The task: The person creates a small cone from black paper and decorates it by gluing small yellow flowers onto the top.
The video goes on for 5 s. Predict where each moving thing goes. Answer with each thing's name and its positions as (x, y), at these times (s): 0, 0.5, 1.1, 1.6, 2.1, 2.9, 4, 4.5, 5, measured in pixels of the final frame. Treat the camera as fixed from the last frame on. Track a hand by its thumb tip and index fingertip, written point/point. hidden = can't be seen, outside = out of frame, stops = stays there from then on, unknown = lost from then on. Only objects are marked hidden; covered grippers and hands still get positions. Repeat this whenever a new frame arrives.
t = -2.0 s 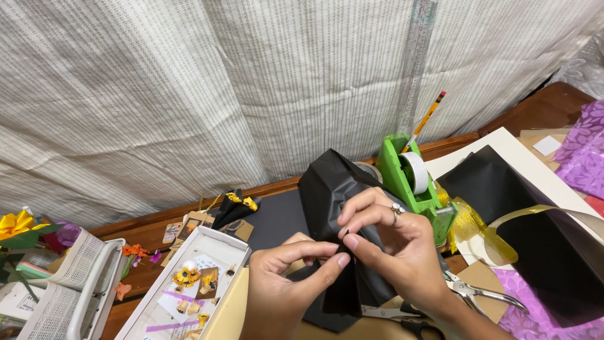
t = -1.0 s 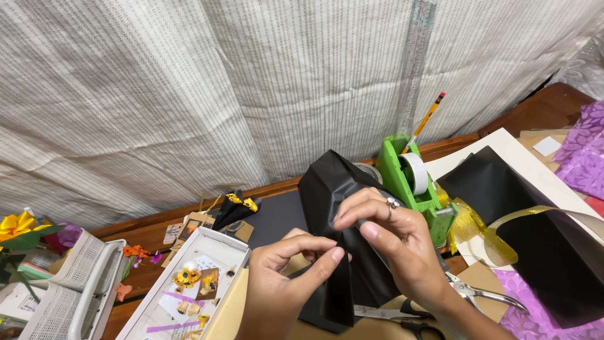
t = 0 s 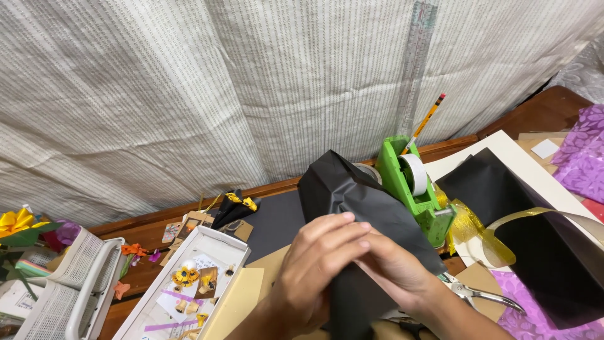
small black paper cone: (349, 295) (337, 223) (346, 211) (346, 209) (346, 217) (332, 238) (327, 231) (327, 233) (304, 264)
left hand: (331, 269)/(365, 244) (341, 258)/(354, 263) (327, 258)/(347, 239) (340, 258)/(342, 259) (349, 258)/(349, 261) (328, 252)/(293, 209) unknown
right hand: (338, 242)/(339, 240) (360, 225)/(347, 200) (353, 215)/(355, 219) (354, 210)/(356, 221) (342, 236)/(346, 235) (340, 250)/(336, 247) (332, 230)/(338, 236) (334, 227)/(341, 234) (317, 252)/(314, 253)

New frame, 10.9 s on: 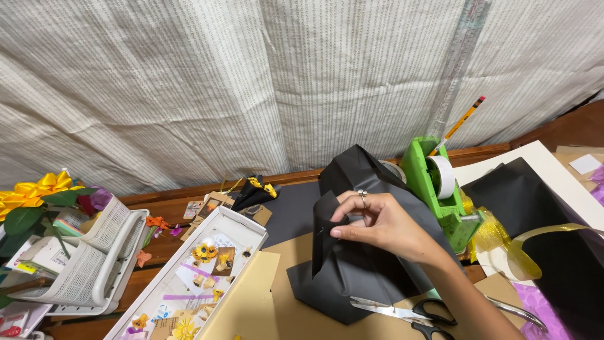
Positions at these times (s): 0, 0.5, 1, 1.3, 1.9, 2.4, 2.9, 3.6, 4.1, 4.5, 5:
small black paper cone: (323, 231) (323, 236) (323, 239) (321, 269) (319, 284) (321, 281) (322, 269) (322, 264) (336, 246) (338, 238) (343, 220)
right hand: (334, 235)/(334, 225) (334, 243)/(339, 237) (338, 245)/(333, 239) (335, 277)/(331, 271) (342, 285)/(337, 282) (337, 282)/(334, 277) (331, 278)/(332, 274) (331, 276)/(334, 266) (341, 254)/(342, 252) (343, 236)/(344, 230) (350, 218)/(351, 219)

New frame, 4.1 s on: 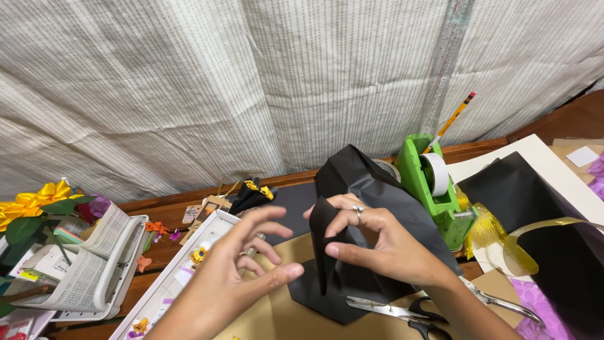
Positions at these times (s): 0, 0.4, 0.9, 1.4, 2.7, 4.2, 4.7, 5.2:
small black paper cone: (323, 241) (327, 234) (331, 217) (333, 216) (331, 216) (340, 214) (343, 212) (381, 188)
left hand: (299, 271)/(288, 214) (325, 263)/(343, 262) (334, 269)/(321, 234) (314, 248)/(307, 230) (312, 243)/(303, 236) (325, 248)/(313, 236) (330, 244)/(318, 232) (318, 213)/(322, 212)
right hand: (327, 249)/(328, 247) (331, 231)/(332, 226) (338, 214)/(340, 215) (328, 227)/(326, 227) (346, 218)/(345, 210) (349, 212)/(356, 216) (351, 210)/(353, 208) (392, 184)/(395, 185)

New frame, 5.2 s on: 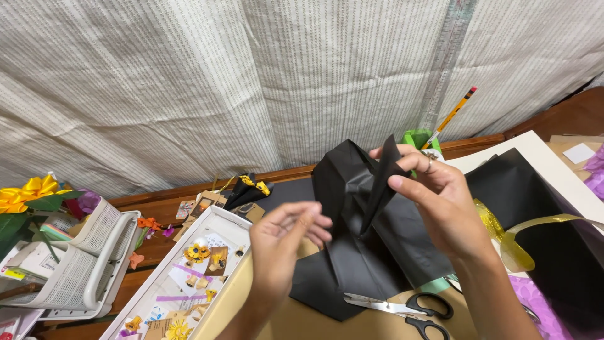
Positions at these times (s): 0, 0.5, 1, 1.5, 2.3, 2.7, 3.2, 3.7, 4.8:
small black paper cone: (381, 184) (393, 198) (400, 204) (398, 207) (378, 204) (383, 192) (379, 194) (369, 200) (315, 203)
left hand: (315, 209)/(320, 208) (344, 215)/(362, 226) (363, 250)/(357, 242) (347, 250)/(344, 248) (328, 248)/(330, 246) (346, 241)/(330, 229) (338, 237)/(329, 229) (337, 237)/(330, 235) (322, 214)/(324, 195)
right hand: (392, 180)/(395, 181) (406, 203)/(404, 205) (424, 212)/(416, 206) (420, 223)/(412, 215) (404, 217)/(397, 209) (403, 201)/(398, 196) (399, 203)/(395, 197) (384, 206)/(380, 206) (351, 189)/(338, 178)

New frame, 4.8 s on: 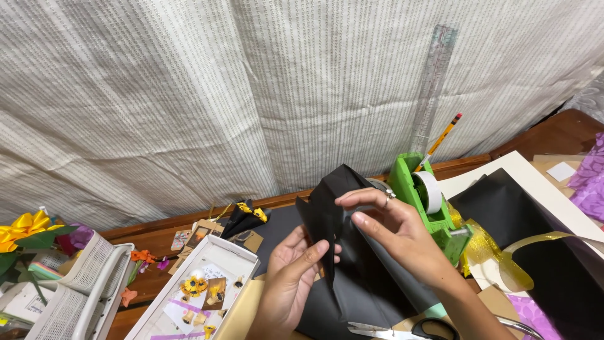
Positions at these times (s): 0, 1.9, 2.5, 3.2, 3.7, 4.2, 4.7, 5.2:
small black paper cone: (319, 231) (287, 219) (327, 252) (343, 238) (299, 220) (308, 226) (317, 230) (320, 233)
left hand: (326, 243)/(327, 223) (276, 228)/(302, 201) (366, 297)/(369, 255) (358, 266)/(365, 246) (317, 240)/(323, 214) (304, 237)/(296, 222) (326, 242)/(328, 229) (332, 246)/(335, 233)

